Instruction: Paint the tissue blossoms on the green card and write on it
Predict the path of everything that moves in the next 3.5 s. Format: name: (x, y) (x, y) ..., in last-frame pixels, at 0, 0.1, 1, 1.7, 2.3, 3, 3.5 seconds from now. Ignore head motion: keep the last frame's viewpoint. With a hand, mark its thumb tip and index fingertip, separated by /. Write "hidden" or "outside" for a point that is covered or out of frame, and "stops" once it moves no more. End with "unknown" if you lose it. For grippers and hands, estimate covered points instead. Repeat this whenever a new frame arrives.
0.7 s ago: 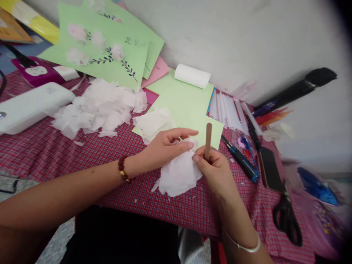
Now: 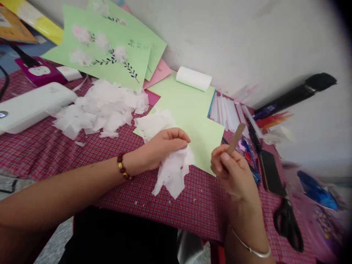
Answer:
pointed wooden stick: (234, 144) (224, 139) (214, 143) (238, 145) (248, 156) (247, 155) (257, 158)
white tissue with pink spots: (174, 170) (175, 171) (180, 177) (177, 177) stops
left hand: (188, 145)/(187, 143) (190, 147)/(187, 147) (193, 171)/(191, 162) (194, 159)/(195, 162) (193, 157)/(194, 159) (193, 158)/(194, 160) (194, 160)/(194, 163)
right hand: (218, 157)/(211, 159) (216, 151)/(206, 153) (199, 159)/(202, 158) (227, 148)/(217, 155) (231, 153)/(215, 154) (231, 152)/(215, 154) (234, 152)/(219, 154)

